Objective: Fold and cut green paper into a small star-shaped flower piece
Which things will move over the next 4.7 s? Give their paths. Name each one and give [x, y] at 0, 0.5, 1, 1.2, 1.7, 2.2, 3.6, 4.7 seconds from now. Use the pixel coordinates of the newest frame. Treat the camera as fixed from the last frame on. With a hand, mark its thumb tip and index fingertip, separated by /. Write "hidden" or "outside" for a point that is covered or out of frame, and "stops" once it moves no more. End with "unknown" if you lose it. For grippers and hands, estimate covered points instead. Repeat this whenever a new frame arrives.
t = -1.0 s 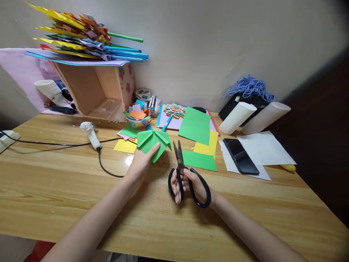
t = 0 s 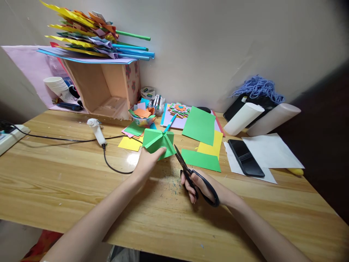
black scissors: [192, 179] [192, 181] [186, 184] [186, 183] [185, 180] [186, 181] [186, 178] [187, 177]
left hand: [174, 149]/[171, 142] [178, 149]/[176, 141] [175, 148]/[169, 138] [177, 149]/[172, 140] [177, 148]/[171, 141] [177, 148]/[171, 139] [179, 151]/[176, 145] [182, 153]/[180, 145]
right hand: [199, 176]/[192, 186] [200, 177]/[189, 188] [195, 175]/[183, 190] [195, 173]/[182, 189] [198, 170]/[182, 188] [194, 175]/[185, 187] [193, 176]/[186, 185] [190, 176]/[189, 182]

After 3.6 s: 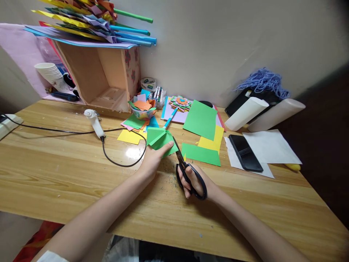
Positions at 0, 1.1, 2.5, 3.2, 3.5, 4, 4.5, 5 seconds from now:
folded green paper piece with slits: [161, 140] [163, 140] [175, 146] [182, 147] [181, 145] [181, 146] [184, 146] [185, 151]
black scissors: [187, 172] [188, 170] [209, 141] [211, 145] stops
left hand: [181, 144]/[177, 139] [184, 146]/[181, 139] [184, 152]/[184, 143] [195, 158]/[188, 144] [198, 165]/[180, 136] [190, 157]/[182, 138] [184, 148]/[176, 133] [190, 155]/[191, 148]
right hand: [196, 170]/[187, 178] [192, 169]/[190, 175] [209, 148]/[206, 143] [202, 151]/[202, 150] [201, 153]/[199, 151] [199, 156]/[197, 152] [199, 156]/[203, 158] [196, 160]/[201, 163]

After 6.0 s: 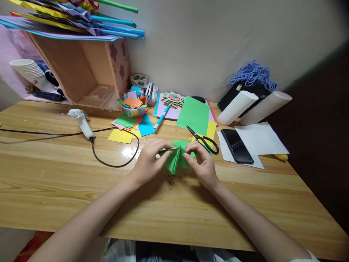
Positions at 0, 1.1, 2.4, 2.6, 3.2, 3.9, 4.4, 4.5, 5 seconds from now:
folded green paper piece with slits: [177, 156] [181, 157] [181, 150] [181, 150] [176, 149] [178, 149] [174, 154] stops
left hand: [180, 153]/[183, 153] [189, 161]/[191, 155] [179, 147]/[178, 139] [182, 150]/[178, 139] [178, 156]/[182, 150] [184, 160]/[184, 147] [183, 157]/[187, 150] [185, 158]/[187, 150] [180, 152]/[179, 149]
right hand: [193, 156]/[195, 156] [191, 158]/[193, 157] [197, 146]/[197, 147] [197, 147]/[197, 147] [186, 159]/[189, 159] [187, 154]/[195, 159] [182, 163]/[194, 166] [183, 162]/[194, 166] [189, 158]/[190, 157]

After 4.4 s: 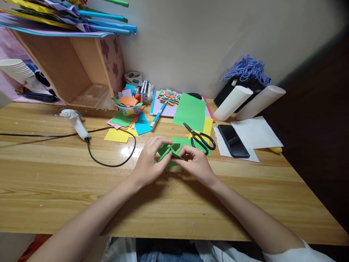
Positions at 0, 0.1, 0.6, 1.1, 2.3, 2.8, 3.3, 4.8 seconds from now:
folded green paper piece with slits: [170, 152] [171, 151] [170, 152] [180, 137] [154, 137] [159, 138] [164, 136] [167, 140]
left hand: [179, 155]/[183, 147] [181, 156]/[183, 147] [176, 150]/[175, 147] [178, 148]/[170, 133] [158, 131]/[155, 131] [155, 130]/[152, 130] [154, 131]/[153, 131] [172, 142]/[168, 140]
right hand: [179, 161]/[190, 163] [180, 160]/[191, 163] [185, 155]/[186, 154] [200, 146]/[199, 142] [183, 146]/[184, 139] [184, 145]/[186, 140] [199, 142]/[197, 141] [186, 148]/[184, 145]

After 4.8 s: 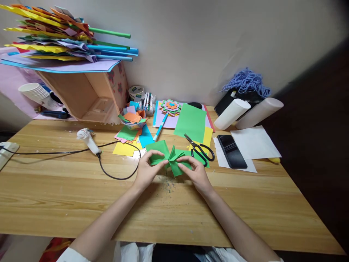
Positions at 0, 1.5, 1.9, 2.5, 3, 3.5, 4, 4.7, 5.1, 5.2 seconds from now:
folded green paper piece with slits: [170, 159] [174, 158] [166, 157] [176, 163] [174, 167] [175, 166] [135, 96] [132, 115] [131, 116] [134, 115]
left hand: [174, 161]/[171, 158] [178, 163]/[178, 152] [176, 165]/[175, 156] [179, 170]/[179, 161] [176, 166]/[178, 160] [173, 173]/[186, 167] [141, 151]/[147, 153] [140, 152]/[146, 153] [145, 154]/[149, 155] [151, 158]/[153, 159]
right hand: [187, 166]/[185, 163] [191, 164]/[193, 156] [202, 155]/[192, 159] [196, 161]/[193, 158] [194, 163]/[189, 157] [182, 169]/[170, 164] [139, 84]/[146, 100] [140, 121]/[137, 118] [141, 116]/[139, 116] [173, 113]/[168, 112]

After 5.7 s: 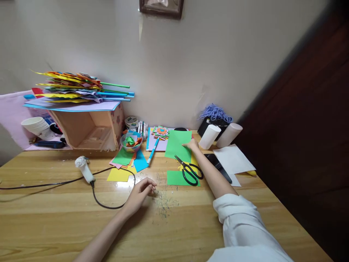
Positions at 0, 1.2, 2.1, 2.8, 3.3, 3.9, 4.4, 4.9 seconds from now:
large green paper sheet: [179, 146] [171, 196] [167, 202] [167, 203] [166, 203] [168, 201] [170, 201] [170, 203]
left hand: [162, 187]/[164, 189] [164, 199]/[167, 187] [164, 209]/[159, 173] [164, 210]/[163, 177] [167, 208]/[168, 183] [168, 206]/[168, 184] [179, 205]/[174, 183] [184, 205]/[176, 179]
right hand: [190, 145]/[195, 142] [189, 182]/[185, 175] [188, 203]/[170, 191] [187, 204]/[169, 194] [184, 204]/[169, 195] [188, 209]/[178, 191] [198, 208]/[188, 198] [186, 195]/[182, 190]

